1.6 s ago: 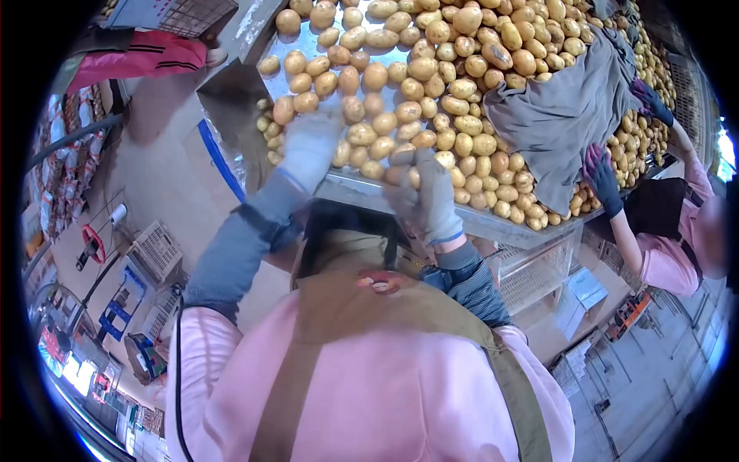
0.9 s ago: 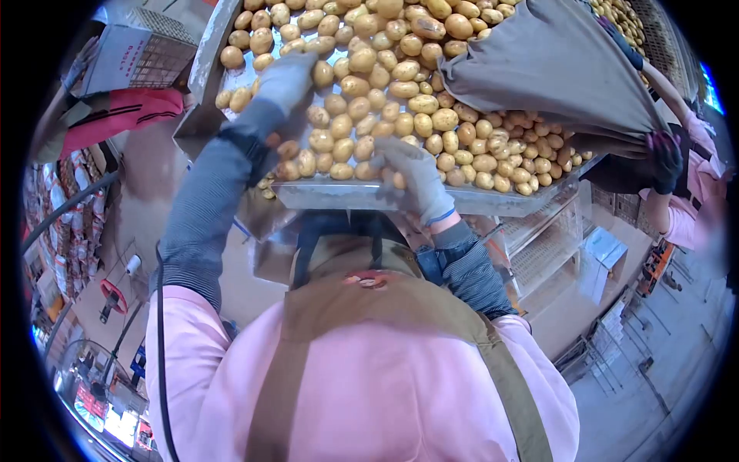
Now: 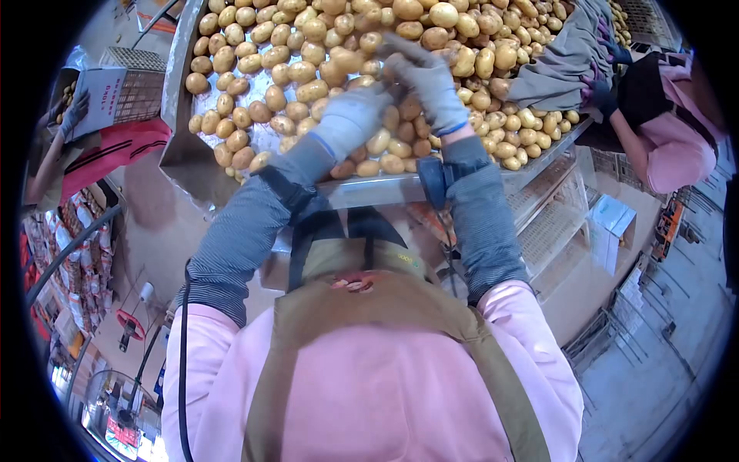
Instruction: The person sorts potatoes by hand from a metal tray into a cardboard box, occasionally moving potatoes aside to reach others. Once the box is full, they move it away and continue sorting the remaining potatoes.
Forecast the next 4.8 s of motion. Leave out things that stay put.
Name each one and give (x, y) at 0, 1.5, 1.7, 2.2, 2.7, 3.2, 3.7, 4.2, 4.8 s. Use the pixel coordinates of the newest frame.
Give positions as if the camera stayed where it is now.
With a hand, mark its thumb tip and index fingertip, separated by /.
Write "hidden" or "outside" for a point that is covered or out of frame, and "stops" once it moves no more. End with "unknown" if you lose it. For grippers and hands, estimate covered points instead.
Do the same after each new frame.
handful of small potatoes: hidden (405, 146) (409, 151) (417, 194) (491, 261) hidden hidden hidden hidden
large round potato: hidden hidden hidden hidden hidden hidden (416, 122) (410, 187) (527, 223)
left hand: (372, 107)/(384, 90) (378, 66)/(378, 56) (376, 74)/(377, 60) (392, 90)/(370, 86) (416, 168)/(401, 191) (444, 139)/(447, 124) (401, 104)/(414, 125) (378, 179)/(378, 208) (332, 116)/(335, 94)
right hand: (396, 64)/(393, 48) (391, 151)/(397, 115) (397, 159)/(409, 121) (419, 176)/(406, 165) (503, 252)/(488, 242) (506, 253)/(498, 245) (459, 127)/(490, 108) (392, 195)/(403, 172) (539, 229)/(527, 219)

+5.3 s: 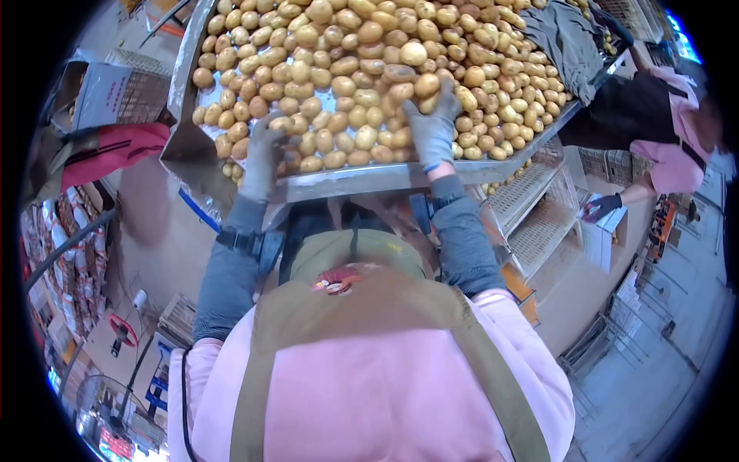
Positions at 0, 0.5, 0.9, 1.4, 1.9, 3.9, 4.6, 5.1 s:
left hand: (282, 122)/(287, 117) (320, 166)/(346, 166) (218, 147)/(209, 146) (215, 136)/(217, 129) (220, 142)/(218, 134) (273, 139)/(278, 133) (204, 149)/(219, 140) (222, 155)/(217, 134)
right hand: (402, 107)/(449, 80) (347, 182)/(344, 158) (459, 198)/(465, 183) (272, 123)/(267, 97) (252, 164)/(244, 148) (526, 311)/(524, 314) (298, 153)/(292, 117) (209, 129)/(199, 114)

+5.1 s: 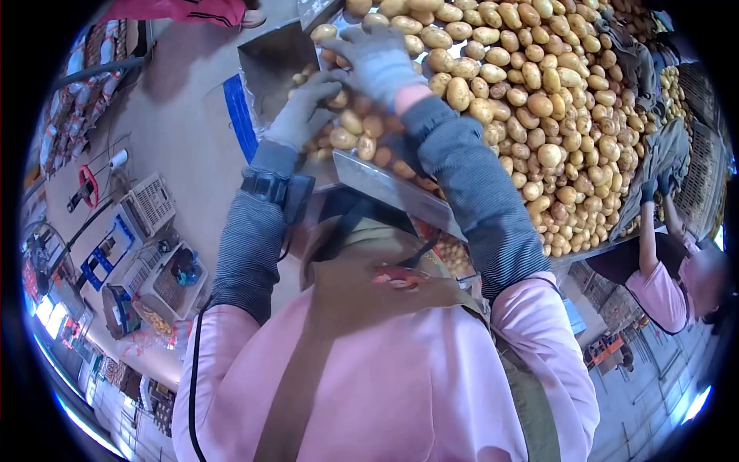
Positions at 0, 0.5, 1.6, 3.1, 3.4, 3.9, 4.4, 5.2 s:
left hand: (335, 107)/(341, 79) (393, 148)/(387, 93) (336, 128)/(345, 110) (313, 67)/(314, 58) (325, 79)/(325, 71) (338, 101)/(326, 72) (356, 107)/(330, 81) (367, 137)/(378, 123)
right hand: (337, 67)/(337, 42) (423, 153)/(434, 118) (499, 259)/(512, 247) (355, 57)/(368, 29) (373, 165)/(370, 143) (400, 51)/(404, 26) (472, 140)/(467, 116) (458, 119)/(460, 108)

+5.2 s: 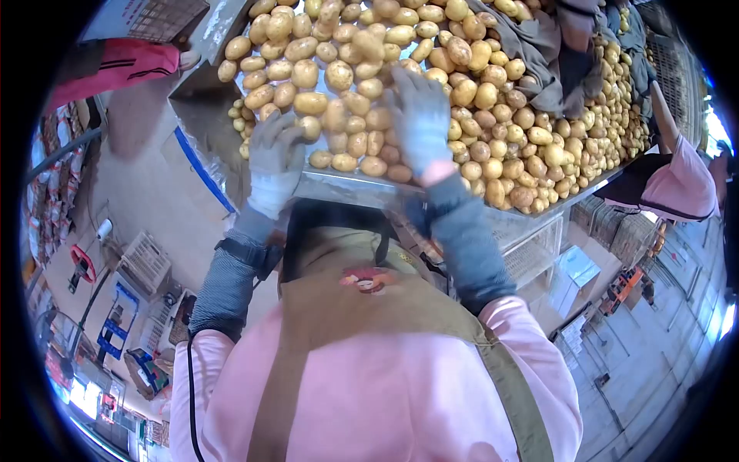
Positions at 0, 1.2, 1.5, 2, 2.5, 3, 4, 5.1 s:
grey cloth: (545, 64) (545, 64) (545, 64) (545, 64) (520, 25) (551, 28) stops
left hand: (299, 145)/(302, 128) (453, 226)/(480, 225) (455, 136)/(492, 144) (452, 44)/(475, 37) (257, 121)/(243, 111) (228, 98)/(221, 82) (241, 75)/(246, 79) (346, 12)/(347, 4)
right hand: (385, 96)/(384, 85) (538, 185)/(557, 184) (553, 127)/(567, 127) (519, 146)/(539, 132) (484, 44)/(501, 23) outside (289, 12)/outside (418, 3)/outside

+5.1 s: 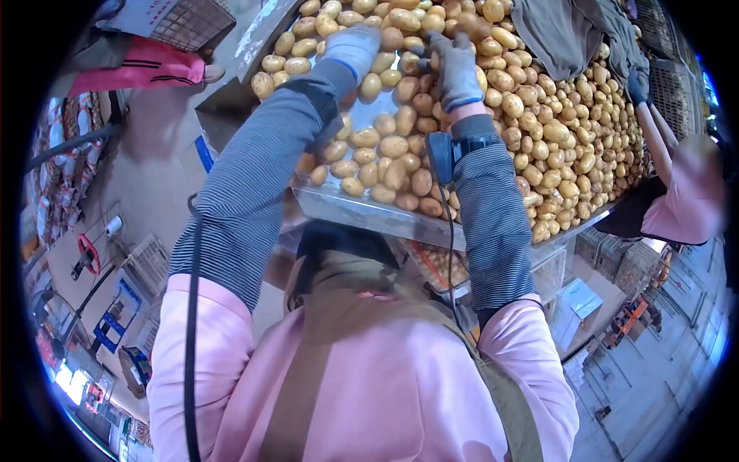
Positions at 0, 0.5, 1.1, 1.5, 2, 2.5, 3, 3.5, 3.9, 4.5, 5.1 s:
handful of small potatoes: hidden (417, 191) (429, 164) (427, 183) (434, 219) (471, 235) (489, 250) (482, 308) hidden hidden hidden
brownish potato: hidden hidden hidden hidden hidden hidden hidden (486, 266) (466, 298) hidden hidden
left hand: (366, 46)/(367, 37) (368, 32)/(379, 16) (398, 50)/(412, 36) (417, 114)/(429, 96) (445, 188)/(460, 168) (448, 154)/(449, 137) (486, 240)/(497, 221) (490, 273)/(485, 264) (472, 308)/(484, 294) (290, 181)/(285, 168) (271, 134)/(267, 128)
right hand: (431, 41)/(438, 28) (417, 165)/(400, 159) (413, 162)/(428, 137) (413, 184)/(427, 144) (426, 214)/(438, 180) (499, 228)/(470, 204) (497, 250)/(499, 221) (484, 305)/(489, 291) (464, 310)/(467, 298) (444, 232)/(452, 210) (313, 91)/(313, 58)

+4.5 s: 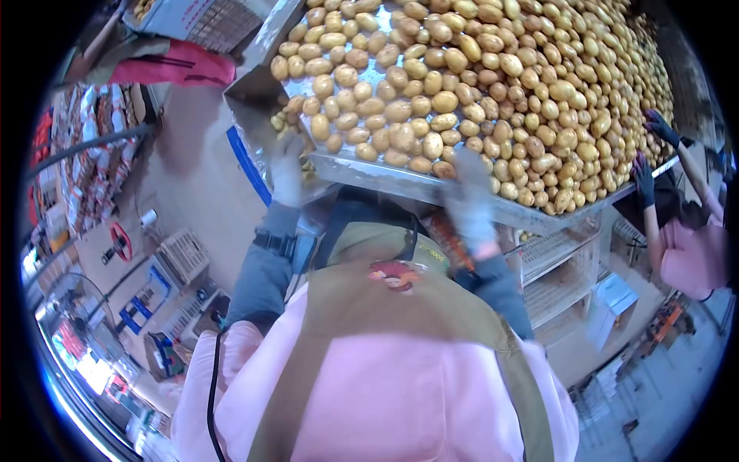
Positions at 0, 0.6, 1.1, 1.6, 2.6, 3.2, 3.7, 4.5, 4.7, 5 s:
small potato: hidden hidden (282, 110) (401, 164) hidden hidden hidden hidden hidden hidden
small round potato: hidden hidden hidden hidden hidden (461, 123) (405, 109) (538, 261) hidden hidden
left hand: (306, 147)/(302, 137) (288, 105)/(287, 102) (287, 105)/(283, 105) (328, 73)/(337, 53) (328, 128)/(338, 124) (422, 143)/(422, 132) (373, 36)/(372, 36) (400, 158)/(404, 156) (468, 210)/(475, 200) (461, 96)/(474, 88)
right hand: (455, 188)/(461, 164) (322, 64)/(321, 37) (347, 97)/(340, 77) (391, 158)/(394, 154) (409, 66)/(405, 44) (446, 137)/(448, 111) (397, 104)/(396, 85) (541, 259)/(530, 253) (545, 262)/(541, 252) (493, 199)/(491, 182)

